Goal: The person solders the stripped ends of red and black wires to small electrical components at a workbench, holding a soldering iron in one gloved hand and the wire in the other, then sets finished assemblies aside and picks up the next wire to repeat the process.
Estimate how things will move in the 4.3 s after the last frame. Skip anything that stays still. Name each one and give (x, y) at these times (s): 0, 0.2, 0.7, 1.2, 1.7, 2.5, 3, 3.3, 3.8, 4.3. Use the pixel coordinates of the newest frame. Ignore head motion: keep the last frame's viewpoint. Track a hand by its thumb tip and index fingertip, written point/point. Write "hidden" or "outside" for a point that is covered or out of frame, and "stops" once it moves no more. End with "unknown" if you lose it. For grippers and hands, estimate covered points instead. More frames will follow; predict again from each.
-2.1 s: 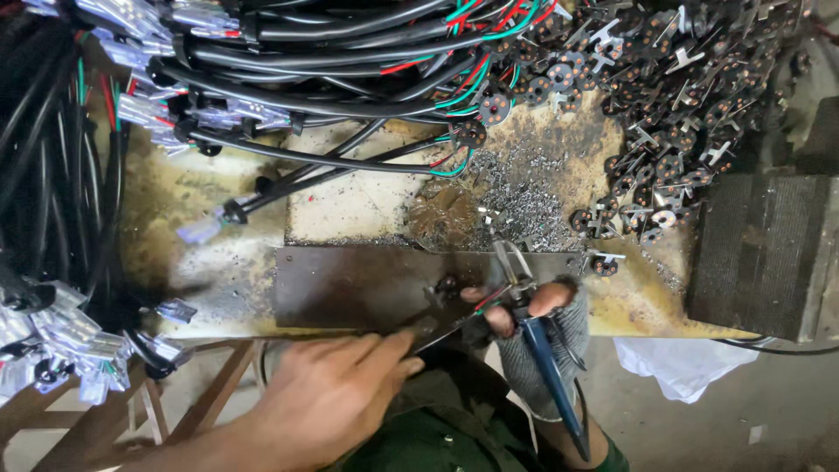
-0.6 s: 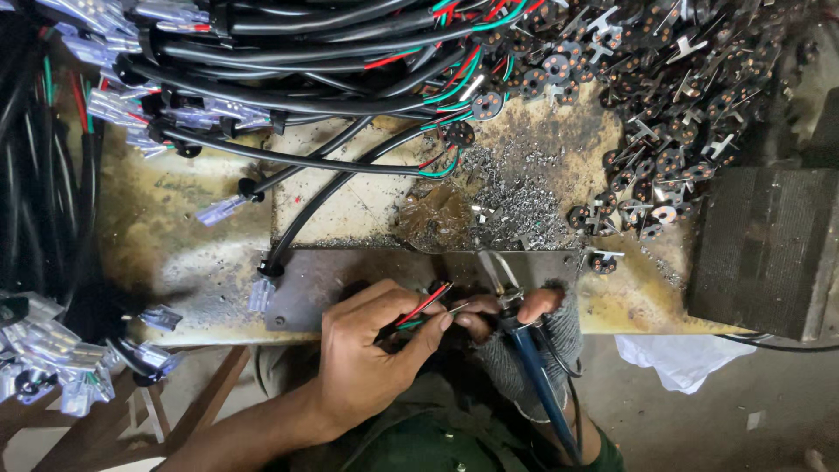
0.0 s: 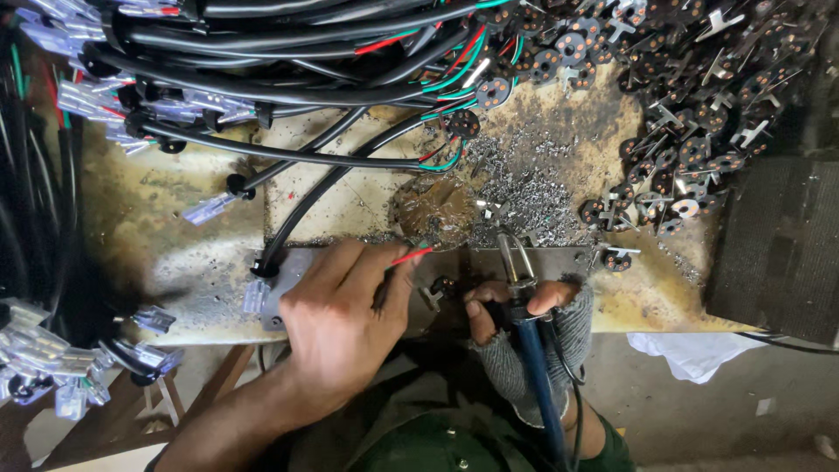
blue-handled soldering iron: (531, 346) (506, 341) (517, 357) (508, 395) (519, 390) (523, 396) (517, 392) (538, 389) (531, 385) (522, 397)
black cable with red and green wires: (381, 291) (385, 273) (396, 327) (401, 330) (400, 324) (404, 321) (403, 317) (403, 317) (399, 319) (396, 324)
left hand: (407, 261)/(400, 253) (407, 246)/(398, 242) (431, 309)/(426, 300) (431, 315)/(418, 308) (426, 312)/(411, 308) (429, 306)/(412, 307) (428, 308)/(415, 301) (428, 306)/(411, 303) (425, 311)/(410, 305) (425, 314)/(407, 310)
right hand: (473, 303)/(523, 301) (497, 308)/(496, 302) (479, 332)/(525, 314) (496, 353)/(499, 358) (493, 353)/(494, 361) (498, 349)/(504, 357) (499, 345)/(509, 344) (515, 339)/(521, 347) (510, 342)/(512, 346) (491, 366)/(502, 347)

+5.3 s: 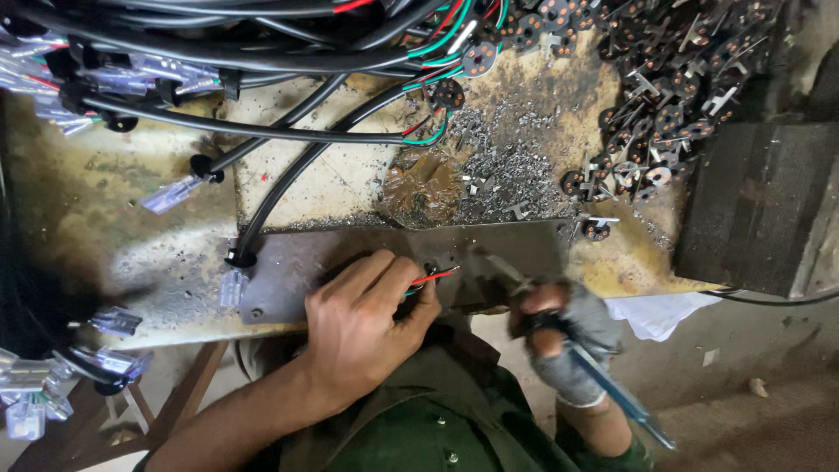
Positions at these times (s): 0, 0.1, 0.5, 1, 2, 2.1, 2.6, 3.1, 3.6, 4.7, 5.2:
blue-handled soldering iron: (574, 347) (626, 321) (595, 311) (539, 318) (518, 306) (520, 306) (513, 307) (542, 302) (546, 300) (552, 310) (520, 315)
black cable with red and green wires: (405, 299) (401, 299) (403, 299) (406, 297) (411, 289) (411, 287) (413, 283) (404, 291) (417, 294) (412, 267) (409, 284)
round black component with metal tab: (596, 228) (596, 228) (520, 256) (511, 250) hidden hidden (479, 204) stops
left hand: (428, 288)/(413, 284) (426, 286)/(411, 285) (427, 285)/(410, 284) (430, 285)/(412, 283) (433, 279)/(416, 278) (434, 281)/(416, 276) (435, 278)/(427, 257) (442, 290)/(448, 273) (452, 294)/(450, 279) (439, 241)/(418, 248) (429, 253)/(412, 259)
right hand: (538, 337)/(531, 305) (589, 262)/(626, 261) (547, 261)/(630, 231) (581, 274)/(540, 274) (459, 270)/(499, 266) (458, 267)/(512, 257) (456, 276)/(505, 268) (482, 271)/(531, 254) (474, 271)/(529, 257) (474, 284)/(535, 266) (448, 289)/(504, 268)

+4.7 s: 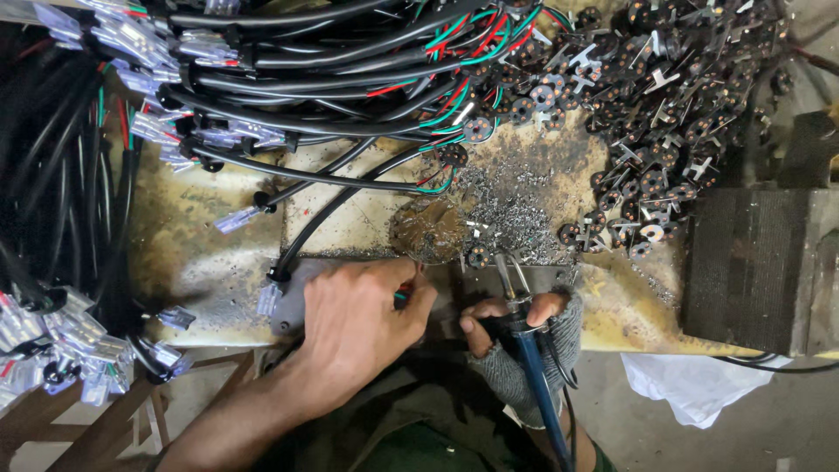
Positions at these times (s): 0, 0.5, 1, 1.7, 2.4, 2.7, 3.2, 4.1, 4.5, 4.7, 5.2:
blue-handled soldering iron: (531, 357) (502, 360) (483, 358) (495, 364) (500, 396) (507, 393) (528, 387) (511, 391) (508, 363) (516, 322) (499, 314)
black cable with red and green wires: (399, 302) (414, 317) (414, 329) (412, 330) (414, 337) (419, 344) stops
left hand: (423, 280)/(405, 286) (415, 291)/(400, 295) (423, 310)/(415, 302) (417, 320)/(406, 312) (410, 320)/(395, 317) (413, 316)/(398, 316) (409, 313)/(392, 314) (411, 319)/(396, 315) (411, 313)/(396, 312) (413, 314)/(398, 313) (416, 308)/(399, 310)
right hand: (461, 327)/(516, 313) (438, 331)/(488, 313) (500, 320)/(483, 327) (471, 332)/(495, 308) (481, 359)/(492, 349) (479, 355)/(488, 353) (494, 354)/(506, 343) (485, 361)/(492, 354) (483, 349)/(512, 325) (473, 293)/(509, 287) (469, 270)/(497, 274)

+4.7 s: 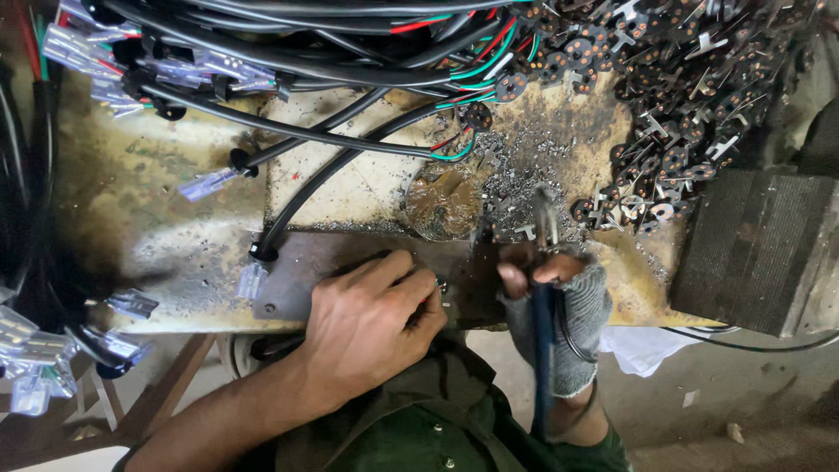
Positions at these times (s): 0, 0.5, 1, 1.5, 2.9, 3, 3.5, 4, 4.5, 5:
blue-handled soldering iron: (544, 308) (525, 299) (545, 308) (533, 319) (527, 342) (531, 341) (518, 334) (522, 332) (571, 334) (540, 340)
black cable with red and green wires: (414, 317) (418, 318) (420, 318) (420, 319) (369, 73) (341, 69) stops
black cable with red and green wires: hidden hidden hidden hidden hidden hidden hidden hidden (476, 347) (455, 332)
round black component with metal tab: (485, 236) (486, 237) (489, 264) (477, 280) hidden hidden (461, 283) stops
left hand: (436, 300)/(421, 299) (439, 293)/(422, 296) (437, 294)/(422, 292) (439, 295)/(421, 296) (325, 247)/(396, 160) (274, 216)/(311, 114) (76, 245)/(42, 270) outside (450, 365)/(440, 372) (473, 347)/(439, 351)
right hand: (496, 275)/(538, 270) (491, 249)/(527, 257) (486, 290)/(542, 270) (464, 294)/(521, 281) (475, 296)/(529, 302) (480, 293)/(535, 300) (470, 281)/(519, 290) (481, 301)/(526, 293) (523, 307)/(565, 298) (498, 316)/(539, 298)

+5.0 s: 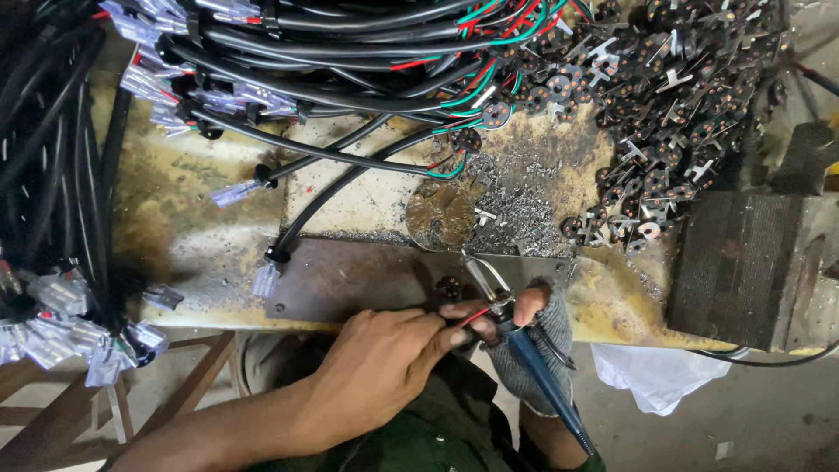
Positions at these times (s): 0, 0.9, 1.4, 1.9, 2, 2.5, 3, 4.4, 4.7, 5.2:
blue-handled soldering iron: (522, 347) (523, 337) (520, 336) (496, 336) (493, 340) (514, 377) (506, 385) (510, 391) (515, 385) (522, 350)
black cable with red and green wires: (439, 336) (398, 320) (406, 314) (402, 262) (400, 283) (409, 311) stops
left hand: (453, 346)/(423, 352) (433, 296)/(425, 287) (439, 298)/(432, 285) (421, 251)/(407, 245) (427, 275)/(414, 268) (432, 304)/(419, 298) (428, 302)/(409, 300) stops
right hand: (482, 323)/(522, 307) (471, 307)/(521, 298) (462, 300)/(514, 297) (479, 304)/(505, 296) (492, 307)/(502, 299) (486, 341)/(502, 332) (485, 348)/(497, 341) (490, 346)/(491, 350) (492, 347)/(503, 344) (473, 324)/(503, 311)

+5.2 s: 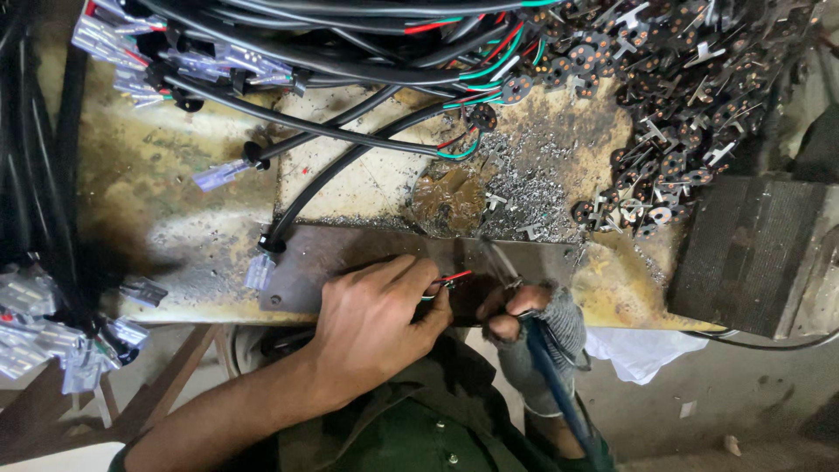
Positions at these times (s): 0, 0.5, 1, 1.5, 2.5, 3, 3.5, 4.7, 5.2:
blue-handled soldering iron: (537, 341) (514, 355) (506, 341) (531, 336) (516, 330) (493, 333) (497, 335) (504, 381) (516, 383)
black cable with red and green wires: (422, 304) (418, 302) (410, 314) (419, 317) (423, 301) (413, 321) (429, 307) (421, 302) (421, 306)
round black component with metal tab: (447, 283) (449, 282) (454, 272) (463, 275) (462, 284) (446, 275) hidden (444, 277) (446, 278)
left hand: (445, 299)/(424, 289) (436, 309)/(423, 284) (458, 295)/(454, 273) (460, 301)/(460, 287) (450, 277)/(438, 286) (457, 321)/(450, 313) (449, 293)/(442, 282) (437, 294)/(424, 286) (436, 294)/(423, 288)
right hand: (486, 314)/(518, 300) (458, 320)/(508, 322) (473, 298)/(507, 295) (473, 291)/(529, 295) (481, 310)/(506, 298) (487, 306)/(479, 295) (496, 285)/(459, 296) (496, 333)/(499, 334) (503, 331)/(504, 345)

